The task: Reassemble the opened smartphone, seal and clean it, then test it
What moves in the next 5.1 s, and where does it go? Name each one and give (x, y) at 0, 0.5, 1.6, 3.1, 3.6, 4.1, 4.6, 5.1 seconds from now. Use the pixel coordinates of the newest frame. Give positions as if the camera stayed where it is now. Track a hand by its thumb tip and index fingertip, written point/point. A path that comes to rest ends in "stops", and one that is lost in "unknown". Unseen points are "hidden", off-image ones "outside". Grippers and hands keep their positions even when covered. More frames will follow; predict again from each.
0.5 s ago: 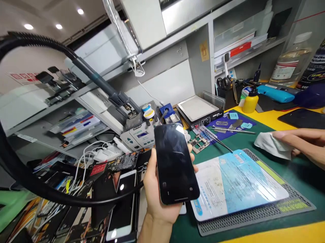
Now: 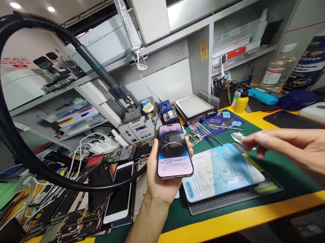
dark iPhone with pill-shaped screen cutout: (174, 150) (183, 153) (184, 138) (208, 170) (206, 166) (217, 173) (214, 170) (214, 170)
black curved-screen smartphone: hidden hidden hidden hidden hidden hidden (145, 137) (152, 137)
left hand: (161, 139)/(183, 135) (168, 143)/(195, 136) (171, 129)/(187, 125) unknown
right hand: (249, 140)/(245, 144) (218, 192)/(211, 212) (197, 144)/(191, 126) (244, 202)/(208, 151) (219, 190)/(211, 152) (244, 191)/(224, 173) (240, 170)/(217, 145) (239, 177)/(208, 145)

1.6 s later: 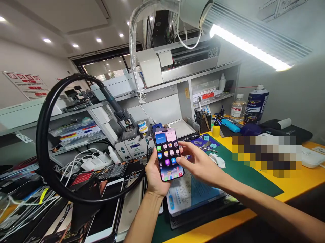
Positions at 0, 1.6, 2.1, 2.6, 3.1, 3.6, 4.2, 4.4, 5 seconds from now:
dark iPhone with pill-shaped screen cutout: (169, 155) (188, 183) (186, 180) (193, 185) (191, 183) stops
black curved-screen smartphone: hidden hidden hidden hidden (139, 151) (144, 152) (148, 154) (148, 155) (150, 157)
right hand: (176, 158)/(174, 145) (209, 207)/(187, 166) (193, 199)/(190, 167) (207, 196)/(197, 184) (205, 180)/(194, 161) (206, 186)/(188, 162) (208, 210)/(186, 165) (192, 177)/(181, 162) (186, 160)/(176, 159)

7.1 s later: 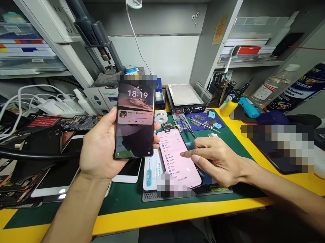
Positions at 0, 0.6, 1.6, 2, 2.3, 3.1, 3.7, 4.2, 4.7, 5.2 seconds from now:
right hand: (194, 157)/(183, 159) (194, 156)/(181, 156) (196, 158)/(185, 163) (192, 149)/(182, 151) (191, 147)/(180, 145) (193, 147)/(181, 149) (196, 151)/(186, 160) (194, 145)/(185, 151) (190, 149)/(179, 146) (193, 142)/(183, 148)

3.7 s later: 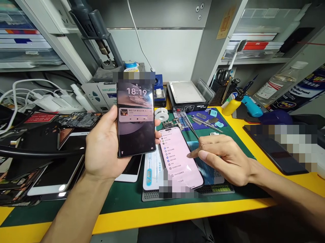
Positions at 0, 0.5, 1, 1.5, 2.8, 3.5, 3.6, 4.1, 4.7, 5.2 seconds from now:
left hand: (118, 108)/(148, 106) (118, 107)/(149, 108) (118, 107)/(148, 108) (118, 107)/(149, 108) (120, 108)/(148, 109) (120, 109)/(148, 110) (120, 110)/(147, 110) (118, 108)/(146, 108) (113, 107)/(141, 106) (115, 108)/(145, 107)
right hand: (199, 151)/(187, 160) (196, 144)/(186, 150) (193, 149)/(180, 145) (195, 141)/(185, 147) (196, 145)/(189, 155) (198, 145)/(197, 159) (198, 141)/(198, 156) (199, 131)/(190, 140) (173, 142)/(159, 133) (194, 140)/(185, 146)

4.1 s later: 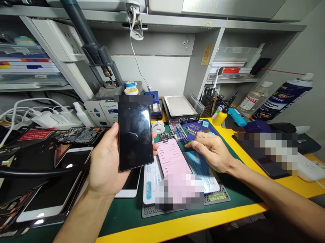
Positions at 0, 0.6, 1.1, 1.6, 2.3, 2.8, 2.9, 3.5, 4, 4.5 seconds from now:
right hand: (192, 142)/(186, 150) (170, 154)/(157, 145) (189, 151)/(181, 157) (199, 172)/(187, 178) (168, 155)/(157, 145) (196, 161)/(187, 167) (200, 168)/(189, 174) (196, 166)/(186, 169) (193, 161)/(181, 154) (198, 169)/(185, 172)

